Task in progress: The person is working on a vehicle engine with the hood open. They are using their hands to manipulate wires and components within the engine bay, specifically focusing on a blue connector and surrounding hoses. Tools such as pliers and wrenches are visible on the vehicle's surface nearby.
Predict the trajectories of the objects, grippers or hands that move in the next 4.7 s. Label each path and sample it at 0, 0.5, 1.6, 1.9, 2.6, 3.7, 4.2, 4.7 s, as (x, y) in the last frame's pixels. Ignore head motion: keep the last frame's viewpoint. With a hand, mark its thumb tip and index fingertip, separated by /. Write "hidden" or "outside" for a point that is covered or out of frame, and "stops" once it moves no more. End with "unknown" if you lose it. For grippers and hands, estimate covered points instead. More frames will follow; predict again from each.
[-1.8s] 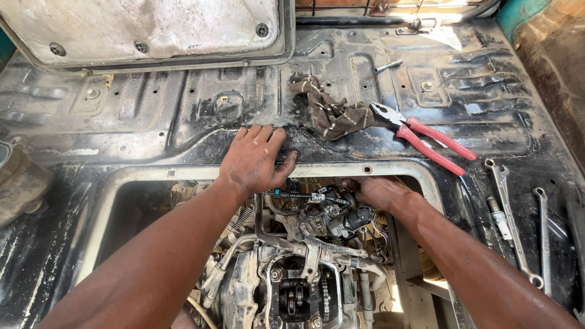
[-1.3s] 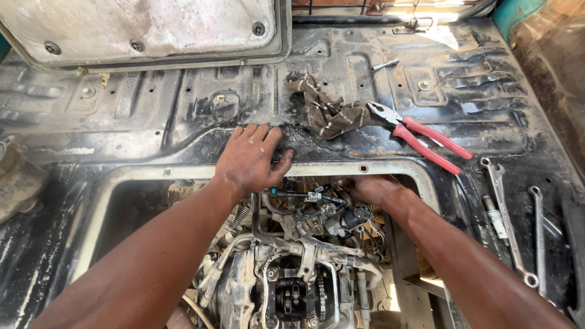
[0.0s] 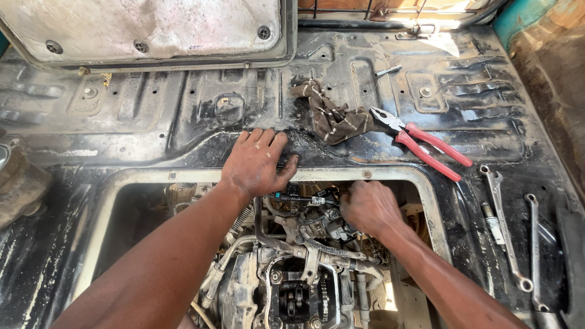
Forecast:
right hand: (349, 198)/(356, 210) (344, 191)/(355, 205) (360, 192)/(356, 182) (364, 186)/(344, 177) (361, 185)/(351, 181) (348, 197)/(360, 211) (347, 200)/(360, 212) (364, 199)/(371, 204)

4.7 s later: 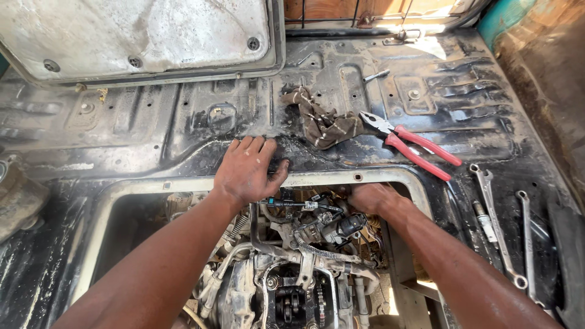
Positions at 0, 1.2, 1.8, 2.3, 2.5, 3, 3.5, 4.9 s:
right hand: (356, 200)/(364, 206) (347, 199)/(336, 193) (345, 200)/(344, 196) (355, 201)/(360, 204) (355, 199)/(362, 199) (344, 205)/(352, 207) (343, 203)/(350, 205) (363, 188)/(360, 182)

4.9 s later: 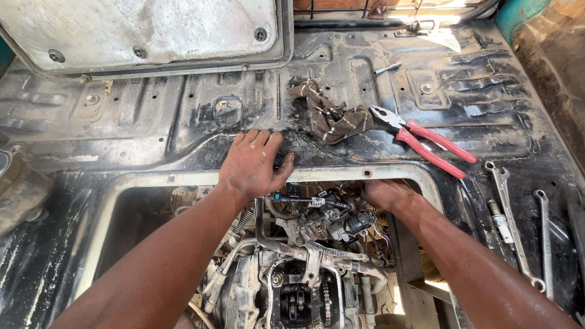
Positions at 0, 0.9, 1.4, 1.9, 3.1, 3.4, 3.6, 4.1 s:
right hand: (371, 185)/(368, 179) (371, 181)/(364, 175) (371, 180)/(366, 173) (357, 196)/(360, 195) (351, 201)/(356, 202) (348, 202)/(345, 196) (350, 196)/(354, 210) (353, 188)/(371, 207)

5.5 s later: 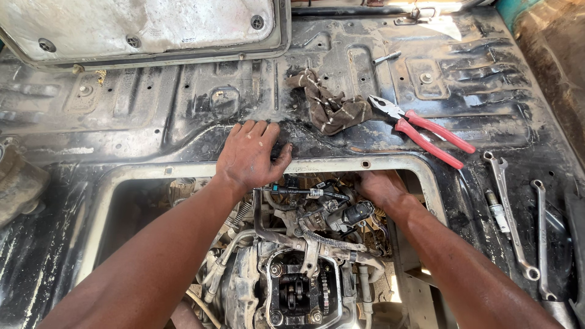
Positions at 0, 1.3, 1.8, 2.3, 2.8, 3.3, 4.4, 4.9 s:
right hand: (361, 183)/(363, 171) (356, 185)/(374, 204) (329, 183)/(354, 206) (319, 181)/(347, 207) (311, 183)/(341, 212) (306, 181)/(339, 209) (359, 187)/(370, 197) (363, 185)/(365, 187)

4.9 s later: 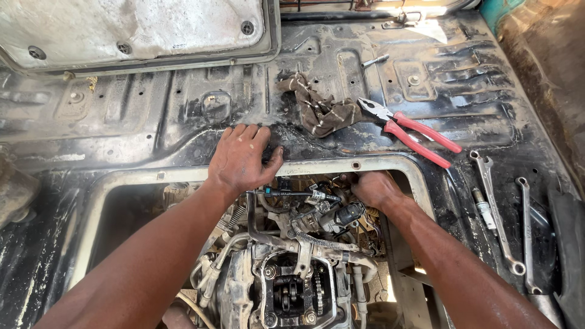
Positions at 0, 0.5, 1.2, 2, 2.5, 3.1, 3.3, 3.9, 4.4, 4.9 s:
right hand: (358, 187)/(361, 189) (356, 190)/(361, 192) (353, 188)/(356, 174) (366, 180)/(347, 170) (360, 180)/(351, 171) (359, 184)/(352, 173) (356, 186)/(347, 173) (357, 173)/(340, 169) (350, 173)/(345, 164) (337, 164)/(342, 162)

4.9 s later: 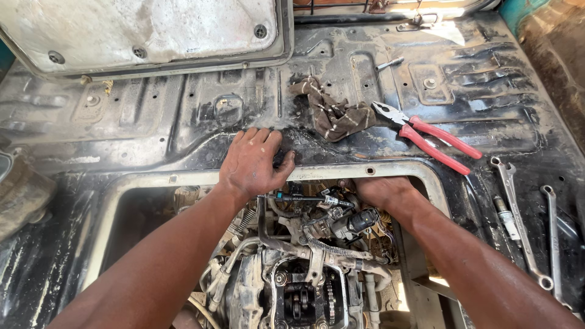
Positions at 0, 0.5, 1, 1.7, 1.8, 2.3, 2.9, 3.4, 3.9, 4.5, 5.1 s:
right hand: (350, 169)/(355, 167) (364, 185)/(359, 171) (363, 196)/(367, 199) (346, 194)/(358, 207) (345, 189)/(361, 200) (355, 191)/(368, 205) (346, 193)/(363, 211) (346, 194)/(359, 213) (341, 197)/(355, 217) (361, 199)/(371, 208) (371, 193)/(375, 189)

